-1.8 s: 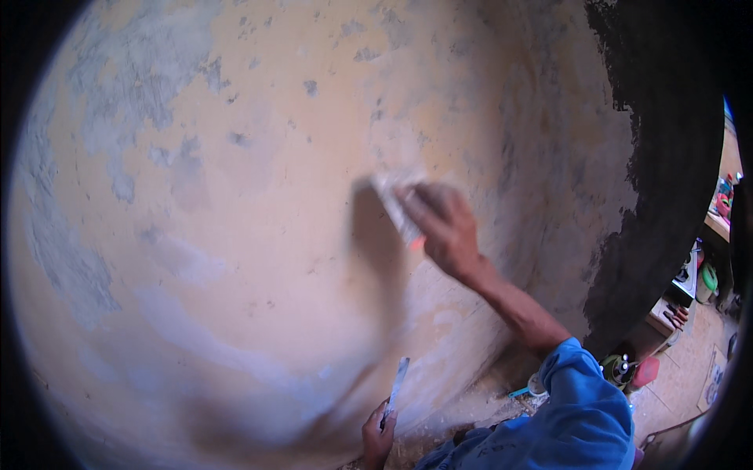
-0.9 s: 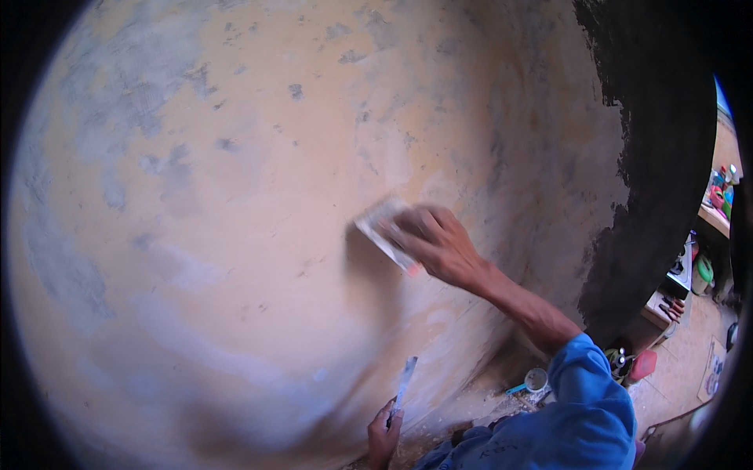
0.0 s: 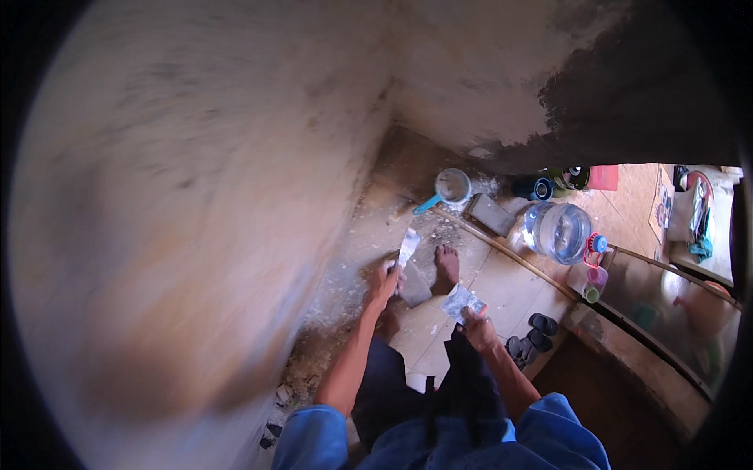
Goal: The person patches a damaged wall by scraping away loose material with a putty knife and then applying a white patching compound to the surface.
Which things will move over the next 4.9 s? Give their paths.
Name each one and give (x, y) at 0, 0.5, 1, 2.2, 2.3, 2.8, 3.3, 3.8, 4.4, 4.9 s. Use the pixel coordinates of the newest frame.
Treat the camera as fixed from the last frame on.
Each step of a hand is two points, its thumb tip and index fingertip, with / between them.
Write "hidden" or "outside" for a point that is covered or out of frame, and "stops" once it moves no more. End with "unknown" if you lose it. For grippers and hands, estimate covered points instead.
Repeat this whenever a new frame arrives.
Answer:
wide metal scraper with orange edge: (462, 304) (469, 282) (474, 279) (504, 234) (524, 240) (639, 311) (668, 376) hidden hidden hidden
narrow putty knife with handle: (405, 254) (443, 197) (443, 191) (457, 232) (460, 240) (385, 310) hidden outside hidden hidden
left hand: (402, 265)/(403, 269) (445, 202)/(445, 208) (446, 196)/(447, 200) (412, 262)/(423, 240) (400, 277)/(420, 255) (333, 391)/(333, 350) outside outside unknown
right hand: (470, 310)/(466, 304) (479, 285)/(470, 280) (484, 280)/(475, 278) (511, 243)/(503, 230) (536, 252)/(523, 232) (637, 348)/(634, 303) (655, 383)/(687, 367) unknown

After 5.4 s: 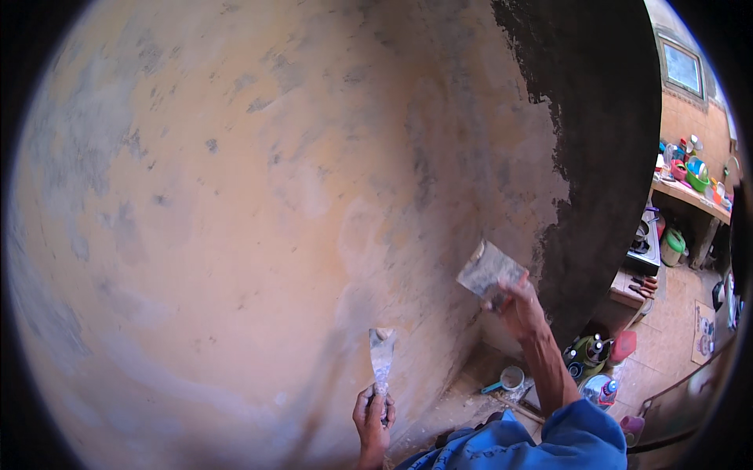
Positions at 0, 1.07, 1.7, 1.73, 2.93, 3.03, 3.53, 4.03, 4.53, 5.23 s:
wide metal scraper with orange edge: (489, 271) (423, 105) (427, 102) (424, 103) (375, 153) (394, 105) (378, 106) (285, 119) (342, 98) (354, 127)
narrow putty knife with handle: (381, 362) (369, 387) (372, 383) (373, 383) (373, 382) (374, 379) (367, 386) (368, 382) (361, 385) (361, 385)
left hand: (379, 396)/(381, 389) (368, 414)/(378, 417) (373, 410)/(381, 414) (373, 410)/(382, 413) (377, 411)/(384, 411) (376, 408)/(382, 408) (371, 413)/(378, 414) (370, 411)/(375, 410) (364, 416)/(369, 412) (366, 415)/(369, 411)
right hand: (501, 280)/(495, 266) (426, 118)/(419, 98) (429, 122)/(424, 98) (427, 121)/(422, 98) (391, 162)/(378, 131) (400, 128)/(393, 97) (388, 121)/(379, 94) (315, 126)/(281, 101) (354, 112)/(331, 85) (370, 109)/(371, 96)

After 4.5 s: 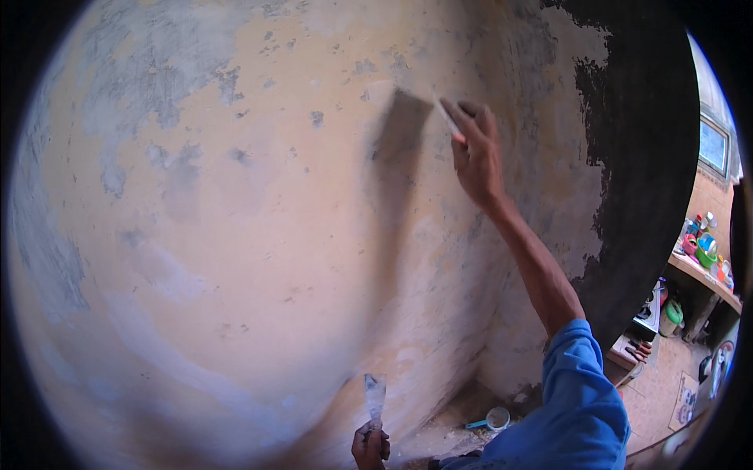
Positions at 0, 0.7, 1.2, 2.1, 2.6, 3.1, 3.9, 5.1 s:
wide metal scraper with orange edge: (448, 119) (459, 151) (472, 119) (435, 94) (447, 106) (419, 96) (401, 93) (409, 91)
right hand: (453, 136)/(444, 103) (483, 140)/(479, 127) (485, 129)/(481, 130) (448, 123)/(445, 95) (461, 109)/(456, 109) (443, 120)/(437, 99) (417, 126)/(404, 98) (421, 120)/(417, 91)

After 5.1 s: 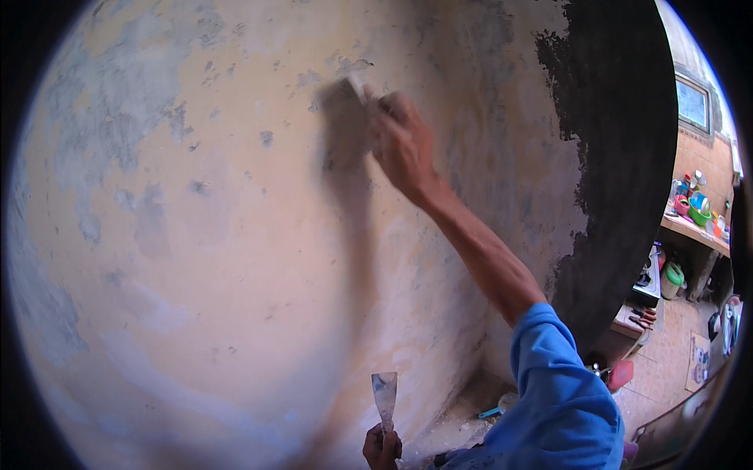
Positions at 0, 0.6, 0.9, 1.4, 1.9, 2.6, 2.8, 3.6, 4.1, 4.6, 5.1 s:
wide metal scraper with orange edge: (361, 94) (372, 82) (349, 88) (391, 90) (351, 86) (335, 78) (337, 86) (352, 64) (339, 75) (386, 65) (371, 55)
right hand: (378, 121)/(368, 92) (385, 114)/(371, 84) (373, 110)/(367, 90) (401, 100)/(397, 76) (372, 117)/(351, 95) (362, 110)/(341, 83) (364, 114)/(345, 87) (368, 98)/(354, 68) (359, 99)/(351, 69) (405, 84)/(396, 57) (380, 84)/(371, 56)

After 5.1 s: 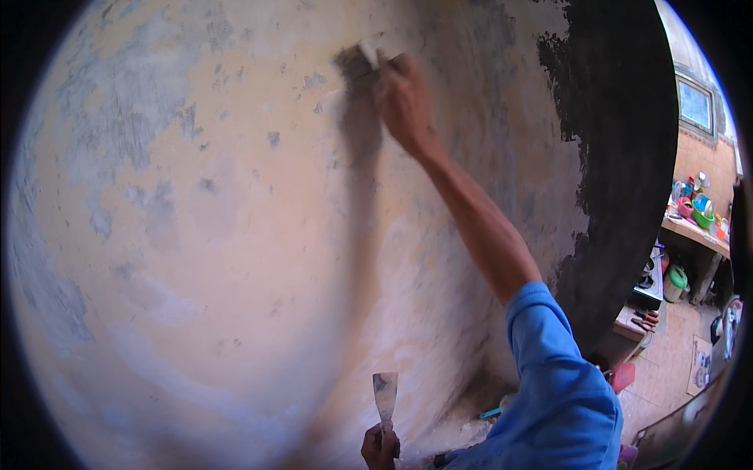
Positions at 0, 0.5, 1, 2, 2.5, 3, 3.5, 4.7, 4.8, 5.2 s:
wide metal scraper with orange edge: (372, 59) (450, 57) (441, 49) (404, 36) (427, 135) (450, 314) (404, 21) (390, 39) (355, 106) (414, 31)
narrow putty knife with handle: (385, 401) (388, 398) (391, 397) (391, 395) (395, 369) (409, 339) (400, 376) (412, 388) stops
left hand: (392, 436)/(392, 430) (388, 426)/(392, 427) (391, 427)/(394, 425) (391, 424)/(393, 419) (392, 403)/(396, 400) (399, 376)/(393, 355) (395, 406)/(388, 390) (406, 414)/(403, 402) stops
right hand: (381, 87)/(372, 60) (458, 61)/(464, 50) (455, 52)/(458, 51) (409, 42)/(407, 28) (437, 136)/(435, 133) (457, 309)/(446, 306) (421, 30)/(422, 26) (398, 59)/(387, 42) (373, 121)/(353, 103) (425, 39)/(424, 26)

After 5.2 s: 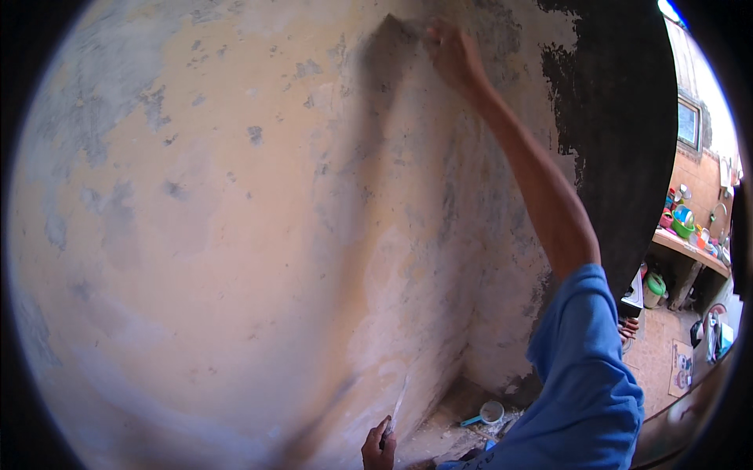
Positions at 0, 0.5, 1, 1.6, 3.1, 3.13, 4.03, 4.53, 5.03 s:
wide metal scraper with orange edge: (413, 28) (417, 26) (405, 54) (427, 14) (365, 124) (379, 110) (351, 140) (319, 156) (356, 190)
narrow putty knife with handle: (398, 405) (406, 403) (407, 404) (401, 407) (422, 393) (421, 393) (428, 392) (422, 400) (392, 443)
left hand: (392, 434)/(386, 420) (399, 435)/(394, 422) (400, 433)/(395, 420) (393, 430)/(393, 421) (413, 422)/(407, 409) (414, 421)/(408, 408) (418, 421)/(413, 408) (415, 431)/(409, 417) (400, 447)/(395, 434)
right hand: (424, 38)/(424, 24) (430, 34)/(430, 25) (419, 71)/(407, 42) (441, 26)/(437, 15) (388, 125)/(376, 113) (405, 104)/(396, 94) (377, 117)/(355, 107) (350, 148)/(325, 132) (395, 193)/(367, 183)

